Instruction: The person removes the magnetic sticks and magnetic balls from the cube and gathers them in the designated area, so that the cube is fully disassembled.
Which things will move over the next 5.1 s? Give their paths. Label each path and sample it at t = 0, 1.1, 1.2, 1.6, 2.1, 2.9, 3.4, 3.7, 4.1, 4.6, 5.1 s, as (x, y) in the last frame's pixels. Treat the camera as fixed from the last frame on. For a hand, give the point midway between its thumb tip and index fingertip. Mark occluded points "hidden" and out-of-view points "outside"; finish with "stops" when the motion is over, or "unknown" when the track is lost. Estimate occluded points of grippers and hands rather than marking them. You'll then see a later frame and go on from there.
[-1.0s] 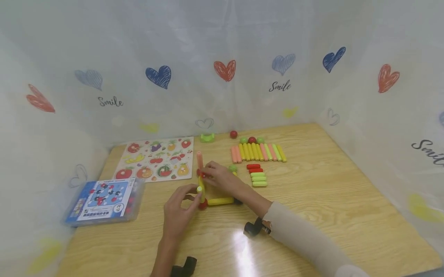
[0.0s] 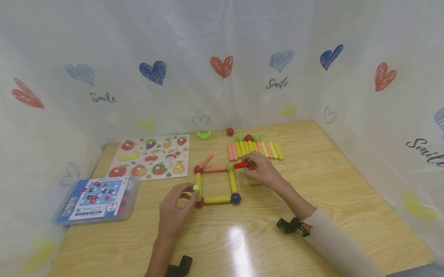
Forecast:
short red magnetic stick: (240, 165) (254, 187) (255, 187) (259, 186) stops
long light green magnetic stick: (196, 192) (198, 193) (198, 193) (199, 192) (207, 196) (239, 177) (283, 144) (285, 148) (281, 150) stops
long pink magnetic stick: (207, 159) (207, 159) (207, 159) (207, 159) (207, 159) (207, 159) (207, 159) (207, 159) (207, 159) (207, 159) (200, 169)
left hand: (193, 192) (195, 198) (195, 199) (196, 201) stops
right hand: (241, 168) (250, 190) (245, 190) (209, 189) (208, 198) (243, 179) (288, 147) (288, 150) (283, 155) (218, 156) (207, 173)

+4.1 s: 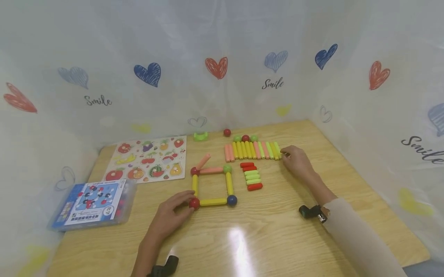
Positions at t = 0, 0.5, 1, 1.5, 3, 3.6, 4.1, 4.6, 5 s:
long pink magnetic stick: (203, 162) (203, 162) (200, 171) (212, 175) (282, 149) stops
blue magnetic ball: (232, 200) (232, 200) (232, 200) (232, 200) (232, 200) (232, 200) (231, 198) (235, 193) (235, 147)
right hand: (280, 155) (215, 157) (204, 175) (215, 179) (282, 157) (236, 196) (225, 202) (226, 195) (232, 149)

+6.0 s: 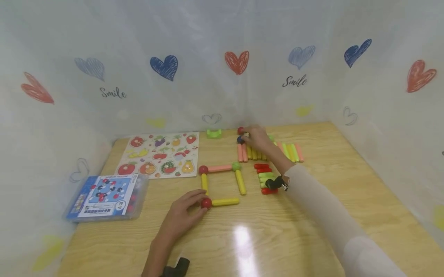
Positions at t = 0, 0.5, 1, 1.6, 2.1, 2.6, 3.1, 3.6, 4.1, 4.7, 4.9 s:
long yellow magnetic stick: (240, 182) (240, 182) (242, 179) (244, 176) (242, 180) (281, 157) (306, 148) (305, 151) (307, 154) stops
right hand: (239, 136) (238, 185) (241, 185) (243, 182) (244, 186) (281, 163) (309, 151) (307, 156) (281, 169) (231, 205) (228, 207)

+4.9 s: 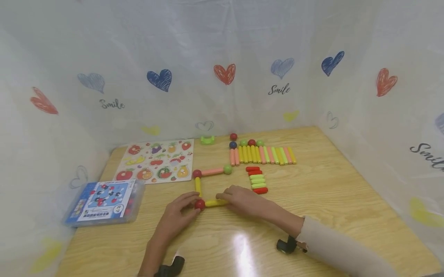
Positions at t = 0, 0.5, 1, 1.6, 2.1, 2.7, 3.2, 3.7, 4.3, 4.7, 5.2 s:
long yellow magnetic stick: (217, 202) (228, 193) (275, 154) (296, 153) stops
green magnetic ball: (228, 169) (228, 169) (228, 169) (228, 169) (228, 169) (226, 170) (242, 153) (268, 139) (267, 142) stops
right hand: (220, 206) (234, 196) (278, 158) (298, 157) (257, 165) (220, 174) (239, 156) (267, 138) (264, 139) (225, 171) (210, 180)

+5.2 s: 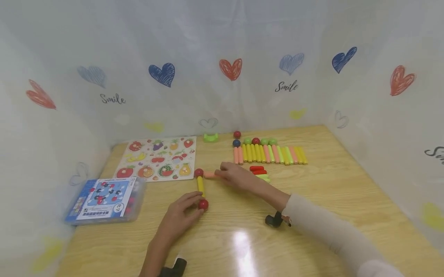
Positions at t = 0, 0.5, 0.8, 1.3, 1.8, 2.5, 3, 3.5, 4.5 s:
long pink magnetic stick: (213, 175) (237, 169) (267, 161) (309, 150) (308, 154) stops
red magnetic ball: (199, 173) (199, 173) (199, 173) (199, 173) (199, 173) (228, 198) (230, 201) (235, 187) (238, 192)
long yellow magnetic stick: (201, 185) (201, 185) (201, 185) (201, 185) (201, 185) (211, 203) (213, 203) (224, 196) (221, 200)
red magnetic ball: (203, 205) (203, 204) (203, 204) (203, 205) (203, 204) (193, 209) (194, 207) (193, 211) (191, 213)
right hand: (214, 179) (240, 173) (268, 165) (311, 153) (310, 158) (234, 187) (226, 206) (234, 188) (233, 196)

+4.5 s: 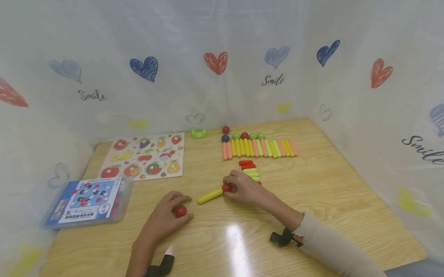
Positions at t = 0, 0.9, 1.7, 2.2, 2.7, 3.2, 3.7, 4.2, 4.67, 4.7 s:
red magnetic ball: (227, 187) (226, 194) (226, 192) (263, 141) (270, 134) (269, 135) stops
long yellow magnetic stick: (210, 196) (209, 199) (208, 198) (209, 200) (210, 201) (209, 200) (209, 199) (208, 199) (218, 200) (220, 194)
red magnetic ball: (180, 211) (190, 205) stops
right hand: (222, 192) (222, 198) (223, 194) (260, 142) (269, 133) (261, 134) (218, 194) (214, 200) (225, 201) (227, 198)

